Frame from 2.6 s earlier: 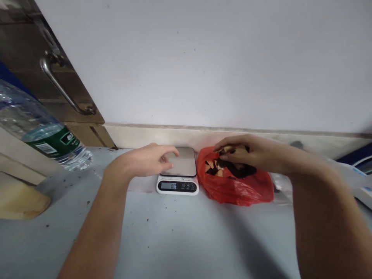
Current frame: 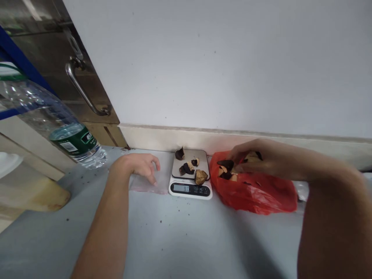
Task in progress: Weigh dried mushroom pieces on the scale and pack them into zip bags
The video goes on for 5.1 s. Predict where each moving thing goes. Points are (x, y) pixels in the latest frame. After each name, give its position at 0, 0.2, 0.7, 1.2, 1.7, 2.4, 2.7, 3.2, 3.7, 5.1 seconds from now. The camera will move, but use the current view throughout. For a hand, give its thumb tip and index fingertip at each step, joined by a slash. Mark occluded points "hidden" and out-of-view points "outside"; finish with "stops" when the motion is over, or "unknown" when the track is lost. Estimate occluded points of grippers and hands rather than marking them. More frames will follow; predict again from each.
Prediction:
clear zip bag with red seal: (151, 176) (152, 177) (151, 170) (145, 164) (167, 157) (160, 161) (159, 162) (159, 161) (160, 164) (147, 159)
handful of dried mushroom pieces: (191, 168) (191, 168) (191, 168) (191, 168) (191, 168) (191, 168) (191, 168) (191, 168) (187, 164) (129, 173)
left hand: (157, 186)/(158, 174) (154, 196)/(158, 178) (150, 168)/(152, 171) (162, 153)/(158, 142) (180, 178)/(181, 138) (165, 177)/(168, 150) (167, 180)/(167, 152) (164, 178)/(165, 151) (166, 180)/(166, 154) (163, 168)/(163, 145)
right hand: (236, 166)/(228, 171) (246, 175)/(242, 179) (209, 166)/(203, 164) (165, 152)/(166, 158) (176, 156)/(184, 160) (208, 166)/(203, 165) (203, 159)/(204, 161) (194, 159)/(197, 155) (185, 172)/(186, 161) (181, 146)/(179, 145)

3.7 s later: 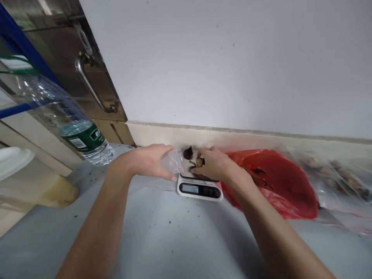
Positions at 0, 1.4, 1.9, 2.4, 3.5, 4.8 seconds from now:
clear zip bag with red seal: (171, 163) (161, 157) (160, 163) (146, 167) (187, 163) (203, 177)
handful of dried mushroom pieces: (199, 164) (143, 171) (141, 179) (124, 184) hidden hidden
dark dried mushroom piece: hidden (172, 202) (172, 202) (172, 193) hidden hidden
left hand: (176, 180)/(174, 152) (173, 167)/(172, 143) (173, 176)/(171, 153) (155, 177)/(157, 157) (189, 140)/(193, 144) (200, 156)/(197, 165)
right hand: (194, 171)/(195, 159) (191, 144)/(189, 143) (178, 148)/(174, 143) (181, 195)/(173, 205) (192, 145)/(207, 145) (199, 156)/(203, 167)

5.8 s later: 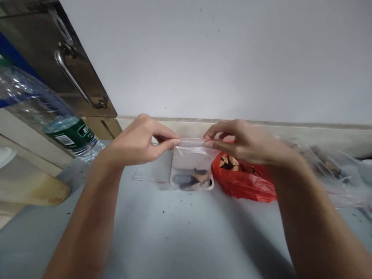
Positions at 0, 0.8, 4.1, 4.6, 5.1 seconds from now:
handful of dried mushroom pieces: hidden hidden (229, 156) (224, 158) (240, 152)
left hand: (180, 143)/(178, 154) (176, 133)/(178, 143) unknown
right hand: (204, 142)/(208, 151) (216, 141)/(220, 146) (227, 163)/(227, 160) (223, 167)/(218, 159) (241, 159)/(234, 163)

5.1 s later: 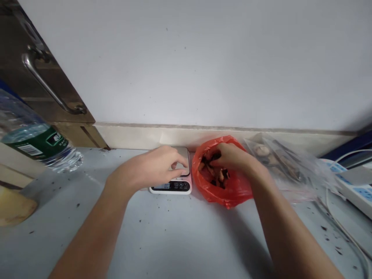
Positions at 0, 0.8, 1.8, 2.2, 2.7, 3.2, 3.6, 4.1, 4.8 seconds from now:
clear zip bag with red seal: (143, 188) (129, 176) (130, 181) (130, 169) (146, 168) (151, 162) (159, 151) (150, 158) (147, 153)
handful of dried mushroom pieces: (214, 157) (167, 159) (159, 162) (159, 162) (159, 162) (159, 162) (159, 162) (170, 160) (160, 156)
right hand: (217, 164)/(211, 167) (167, 161)/(160, 156) (180, 153)/(177, 148) (174, 152)/(179, 154) (162, 160)/(168, 152) (172, 155)/(164, 161) (159, 150)/(161, 153) (170, 167)/(172, 167) (156, 145)/(154, 129)

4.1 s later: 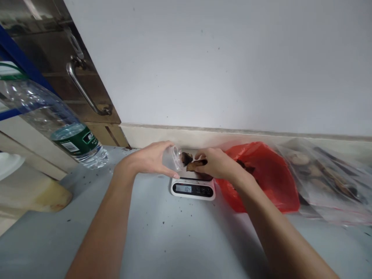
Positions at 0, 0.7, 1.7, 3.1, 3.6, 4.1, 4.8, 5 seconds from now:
clear zip bag with red seal: (171, 159) (170, 154) (174, 160) (182, 158) (196, 166) (198, 173) (186, 168) (186, 171)
handful of dried mushroom pieces: (193, 162) (184, 158) (189, 154) (176, 176) (196, 178) (196, 181) (181, 178) (183, 177)
left hand: (180, 177)/(176, 151) (183, 168)/(177, 144) (185, 176)/(185, 150) (174, 145)/(176, 138) (186, 148)/(185, 155) (194, 153)/(192, 166) (185, 146)/(181, 159) (189, 148)/(184, 161)
right hand: (192, 169)/(194, 169) (184, 147)/(180, 130) (186, 160)/(176, 149) (187, 144)/(194, 149) (206, 150)/(213, 149) (183, 159)/(203, 166) (189, 154)/(198, 156) (180, 156)/(196, 161)

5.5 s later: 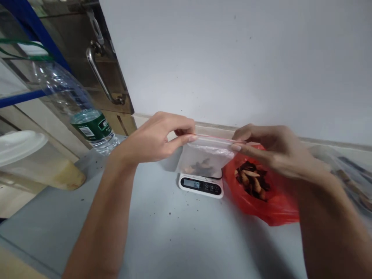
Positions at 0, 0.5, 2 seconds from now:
left hand: (195, 135)/(186, 146) (205, 130)/(201, 139) (199, 168)/(196, 178)
right hand: (224, 146)/(236, 153) (233, 158)/(235, 154) (287, 192)/(280, 185)

